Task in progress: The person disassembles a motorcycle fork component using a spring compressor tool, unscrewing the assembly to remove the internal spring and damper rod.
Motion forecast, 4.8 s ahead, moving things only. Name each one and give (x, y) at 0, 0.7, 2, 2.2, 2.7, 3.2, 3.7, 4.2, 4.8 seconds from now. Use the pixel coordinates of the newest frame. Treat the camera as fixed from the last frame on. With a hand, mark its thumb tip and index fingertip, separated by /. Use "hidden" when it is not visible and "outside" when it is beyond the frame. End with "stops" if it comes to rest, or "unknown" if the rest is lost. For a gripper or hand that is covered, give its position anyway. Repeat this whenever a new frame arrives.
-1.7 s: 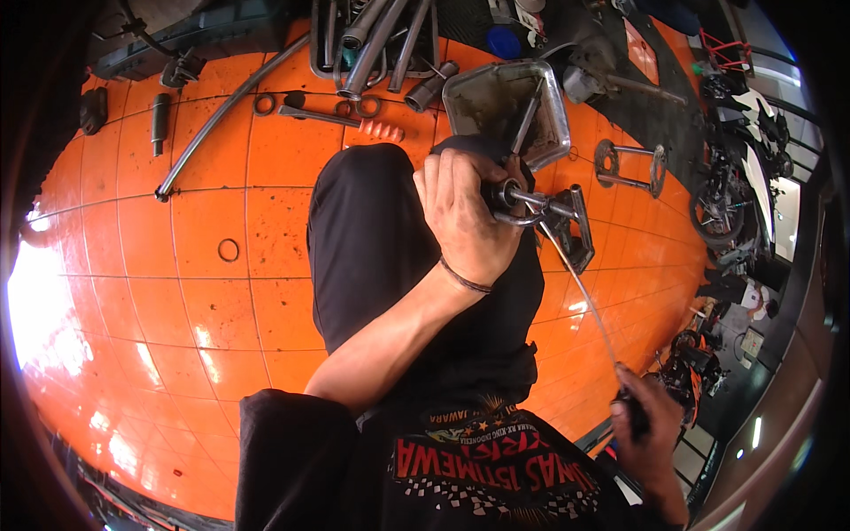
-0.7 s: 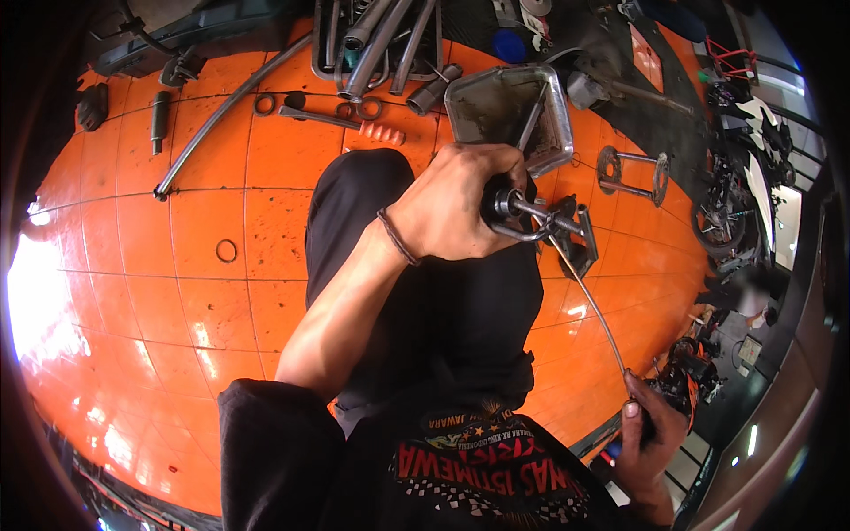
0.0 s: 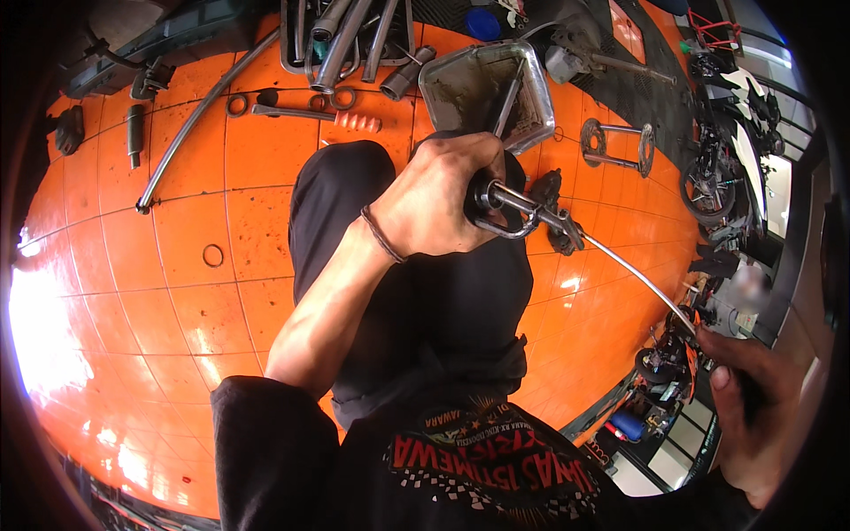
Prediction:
motorcycle fork leg: (483, 194) (484, 196) (486, 201) (476, 194) (465, 198) (470, 200) (466, 198) (468, 174) (421, 163)
T-handle spring compressor tool: (531, 212) (533, 218) (531, 221) (525, 211) (518, 222) (521, 224) (512, 213) (514, 184) (461, 165)
long black-handled screwdriver: (653, 287) (649, 250) (648, 230) (647, 228) (621, 267) (598, 266) (620, 237) (659, 213) (692, 181)
left hand: (493, 206)/(487, 185) (499, 213)/(488, 185) (500, 217)/(492, 193) (496, 210)/(482, 185) (477, 213)/(472, 191) (481, 215)/(475, 189) (480, 212)/(473, 187) (486, 198)/(473, 171) (434, 190)/(443, 147)
right hand: (718, 376)/(716, 350) (751, 331)/(741, 310) (768, 295)/(752, 259) (773, 297)/(766, 280) (773, 396)/(760, 399) (721, 387)/(703, 374) (779, 397)/(764, 374) (817, 337)/(821, 291) (713, 227)/(706, 213)

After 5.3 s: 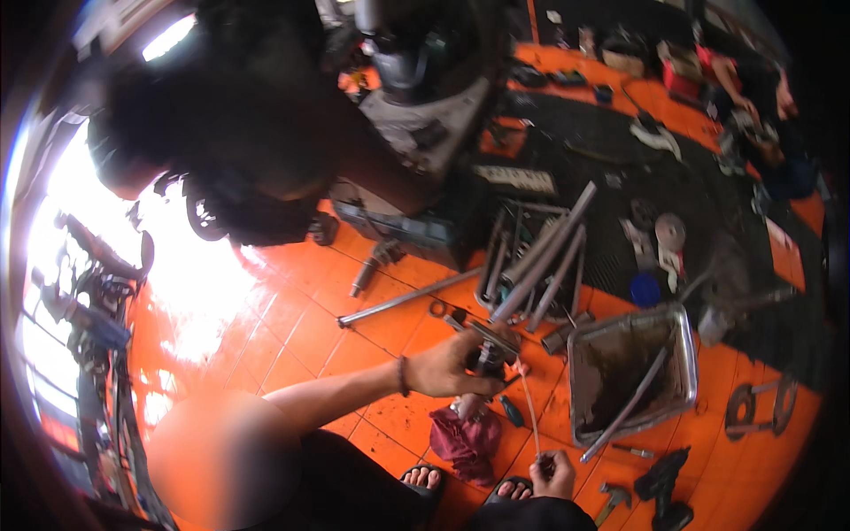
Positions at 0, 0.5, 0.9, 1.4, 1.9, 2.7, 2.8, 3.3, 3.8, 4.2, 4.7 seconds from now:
motorcycle fork leg: (475, 382) (478, 415) (501, 396) (475, 417) (436, 416) (468, 378) (469, 397) (479, 364) (458, 398) (486, 410) (469, 414)
T-handle spring compressor tool: (487, 344) (583, 369) (595, 352) (534, 386) (450, 405) (479, 338) (481, 358) (485, 343) (448, 406) (524, 434) (510, 430)
long black-handled screwdriver: (534, 425) (564, 409) (601, 387) (662, 340) (684, 317) (639, 296) (640, 309) (641, 366) (587, 434) (606, 506) (605, 510)
left hand: (496, 387)/(513, 357) (550, 413)/(579, 362) (552, 395)/(578, 350) (523, 422)/(551, 386) (463, 419)/(462, 385) (495, 375)/(500, 360) (497, 369)/(501, 355) (487, 381)/(507, 348) (464, 431)/(475, 389) (504, 443)/(499, 398) (492, 435)/(481, 399)
right hand: (534, 466)/(542, 459) (564, 423)/(572, 418) (640, 407)/(649, 394) (703, 418)/(711, 407) (710, 377)/(712, 369) (676, 365)/(679, 346) (680, 372)/(685, 358) (661, 444)/(666, 426) (616, 518)/(631, 498) outside outside

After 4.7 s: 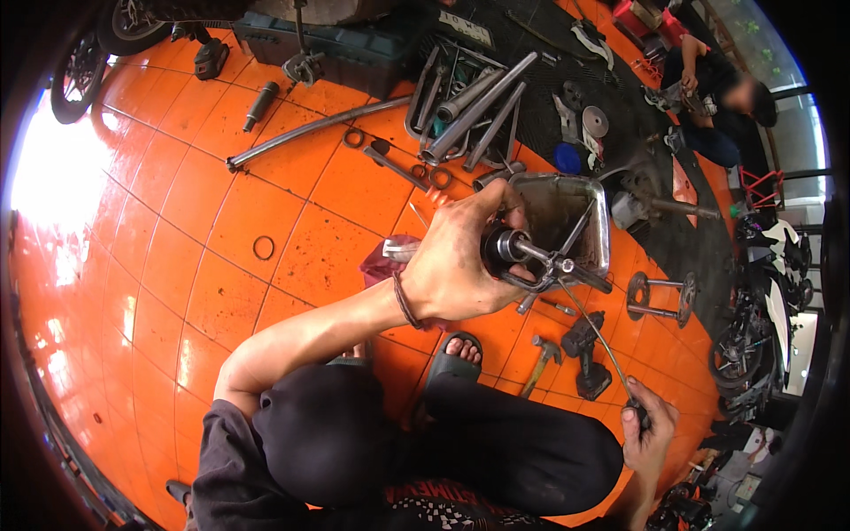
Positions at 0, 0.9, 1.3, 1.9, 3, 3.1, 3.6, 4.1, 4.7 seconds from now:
motorcycle fork leg: (489, 247) (486, 264) (491, 276) (500, 283) (479, 245) (474, 243) (477, 238) (482, 245) (486, 245)
T-handle spring compressor tool: (547, 263) (547, 292) (541, 315) (552, 324) (552, 246) (547, 242) (549, 231) (556, 241) (559, 244)
long black-handled screwdriver: (608, 352) (653, 368) (648, 350) (656, 356) (603, 384) (597, 376) (580, 382) (585, 390) (597, 379)
left hand: (520, 271)/(507, 227) (508, 282)/(507, 247) (505, 296)/(507, 260) (522, 307)/(518, 269) (497, 260)/(497, 224) (490, 256)/(491, 222) (496, 258)/(500, 230) stops
right hand: (625, 408)/(629, 381) (715, 447)/(715, 427) (744, 432)/(738, 418) (748, 414)/(738, 406) (646, 488)/(660, 462) (646, 479)/(648, 454) (629, 499)/(629, 469) (632, 517)/(638, 488) (683, 510)/(676, 478)

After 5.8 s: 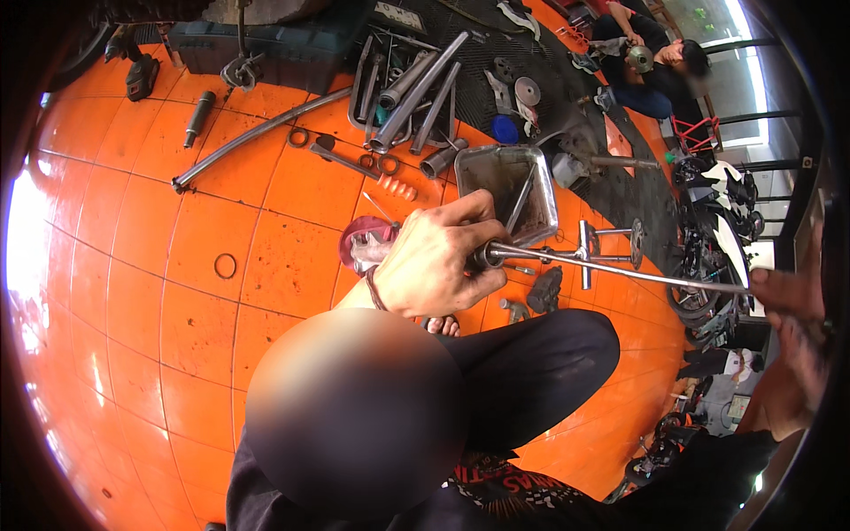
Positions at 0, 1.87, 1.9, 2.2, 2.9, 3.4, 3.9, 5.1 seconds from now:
motorcycle fork leg: (475, 255) (443, 284) (434, 281) (429, 273) (438, 215) (467, 214) (473, 229) (467, 212)
T-handle spring compressor tool: (547, 255) (551, 329) (544, 323) (530, 301) (477, 195) (501, 194) (505, 207) (523, 182)
long black-handled screwdriver: (657, 279) (612, 194) (596, 188) (551, 200) hidden hidden (454, 305) (454, 305)
left hand: (490, 273)/(497, 244) (512, 328)/(511, 301) (505, 325)/(505, 298) (492, 310)/(488, 276) (466, 236)/(460, 192) (468, 230)/(493, 176) (467, 239)/(493, 185) (487, 227)/(481, 190)
right hand: (779, 302)/(765, 286) (673, 147)/(682, 112) (657, 135)/(663, 97) (590, 170)/(599, 140) (493, 277)/(486, 292) (499, 235)/(499, 221) (502, 242)/(509, 237) (579, 183)/(561, 173)

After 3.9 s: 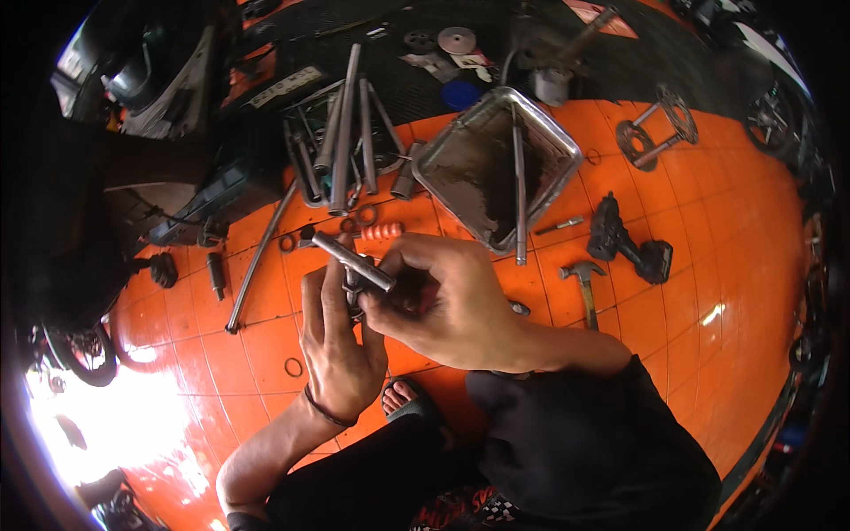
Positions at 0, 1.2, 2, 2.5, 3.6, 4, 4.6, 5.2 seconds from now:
motorcycle fork leg: (359, 295) (362, 272) (359, 320) (347, 280) (352, 279) (342, 289) (374, 345) (371, 347)
T-handle spring compressor tool: (356, 265) (360, 223) (323, 336) (308, 240) (312, 252) (295, 273) (402, 362) (401, 373)
left hand: (372, 300)/(344, 245) (394, 271)/(357, 244) (399, 331)/(381, 290) (381, 268)/(339, 235) (393, 287)/(358, 243) (386, 295)/(345, 254) (438, 348)/(406, 313) (435, 357)/(415, 319)
right hand: (370, 305)/(385, 288) (402, 178)/(403, 168) (314, 331)/(328, 289) (281, 243)/(307, 198) (321, 230)/(304, 225) (294, 254)/(295, 231) (454, 381)/(438, 342) (443, 372)/(444, 380)

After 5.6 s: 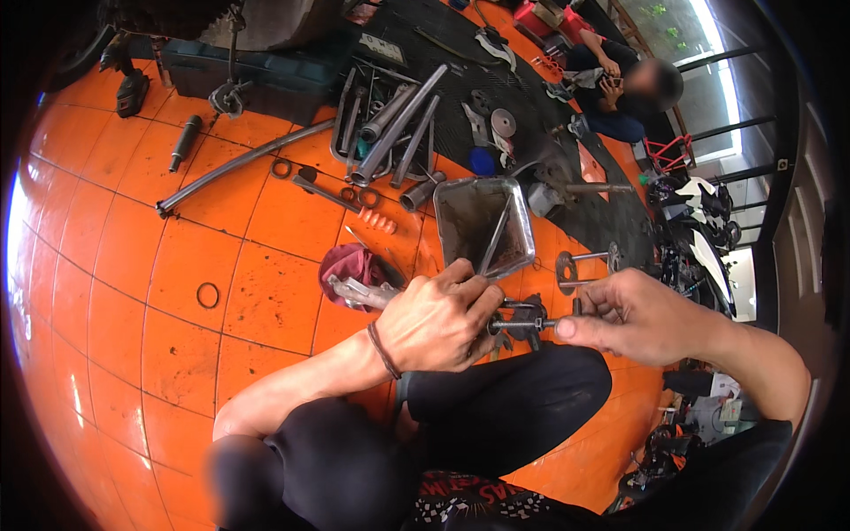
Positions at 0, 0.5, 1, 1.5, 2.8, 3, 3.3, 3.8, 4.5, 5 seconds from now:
motorcycle fork leg: (412, 308) (411, 307) (406, 308) (407, 308) (374, 285) (380, 285) (404, 300) (398, 305) (422, 306) (423, 296)
T-handle spring compressor tool: (537, 323) (528, 330) (526, 325) (526, 332) (471, 238) (461, 242) (495, 306) (523, 299) (541, 318) (517, 297)
left hand: (481, 331)/(490, 296) (482, 335)/(491, 301) (475, 335)/(487, 297) (480, 340)/(491, 303) (448, 272)/(433, 233) (437, 271)/(426, 234) (456, 302)/(467, 248) (469, 306)/(468, 275) (480, 332)/(491, 297) (463, 312)/(469, 279)
right hand: (560, 334)/(585, 336) (575, 345)/(595, 340) (569, 348)/(568, 323) (583, 314)/(572, 304) (550, 230)/(501, 199) (531, 207)/(485, 203) (545, 221)/(515, 262) (554, 332)/(541, 277) (563, 365)/(594, 329) (547, 301)/(591, 333)

